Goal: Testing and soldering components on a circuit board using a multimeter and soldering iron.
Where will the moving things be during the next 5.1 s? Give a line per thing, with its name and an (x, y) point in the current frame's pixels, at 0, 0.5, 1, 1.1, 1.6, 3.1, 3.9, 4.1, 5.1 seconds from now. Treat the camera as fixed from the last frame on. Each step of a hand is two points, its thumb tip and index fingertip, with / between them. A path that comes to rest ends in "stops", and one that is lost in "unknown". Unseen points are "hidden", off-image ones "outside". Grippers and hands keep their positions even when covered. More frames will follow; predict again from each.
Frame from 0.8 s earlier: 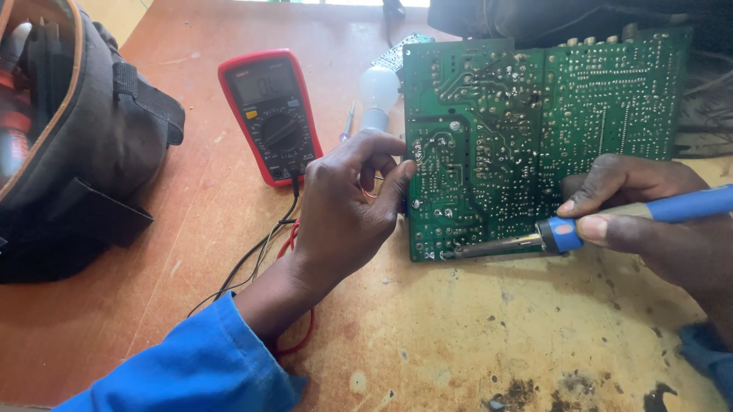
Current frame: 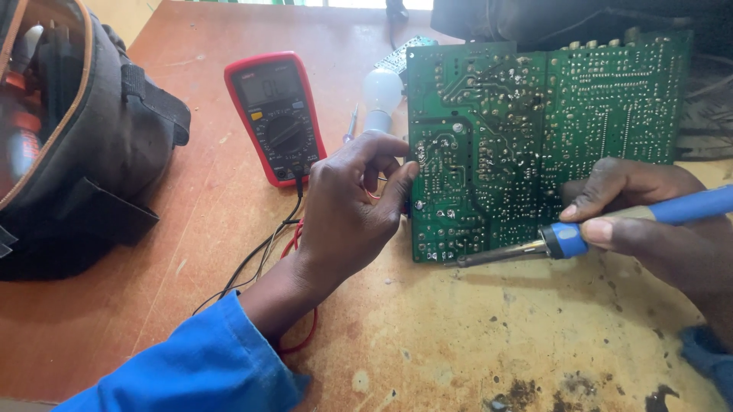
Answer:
blue soldering iron: (586, 235) (573, 240) (573, 237) (572, 239) (565, 261) (570, 254) (566, 242) stops
right hand: (588, 227)/(575, 227) (578, 233)/(564, 231) (576, 236)/(565, 236) (576, 239)/(559, 234) (571, 270)/(556, 260) (584, 247)/(575, 245) (584, 233)/(570, 231) (579, 239)/(570, 240) (578, 234)/(565, 234)

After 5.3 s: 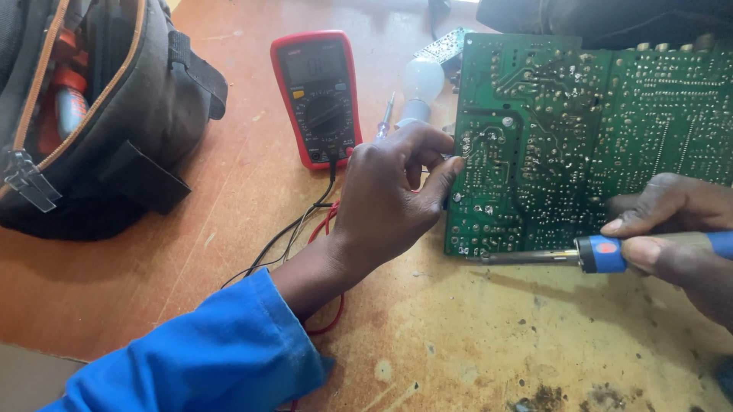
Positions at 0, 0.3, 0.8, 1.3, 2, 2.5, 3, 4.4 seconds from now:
blue soldering iron: (613, 253) (613, 247) (610, 257) (613, 263) (616, 265) (667, 261) (695, 198) outside
left hand: (458, 163)/(452, 156) (458, 163)/(452, 157) (459, 162)/(453, 156) (459, 162)/(454, 156) (460, 162)/(454, 160) (460, 161)/(458, 159) (456, 161)/(457, 144) outside
right hand: (631, 244)/(618, 245) (631, 239)/(617, 240) (626, 253)/(612, 251) (615, 270)/(597, 262) (621, 268)/(608, 265) (672, 254)/(645, 256) (720, 184)/(703, 173) outside

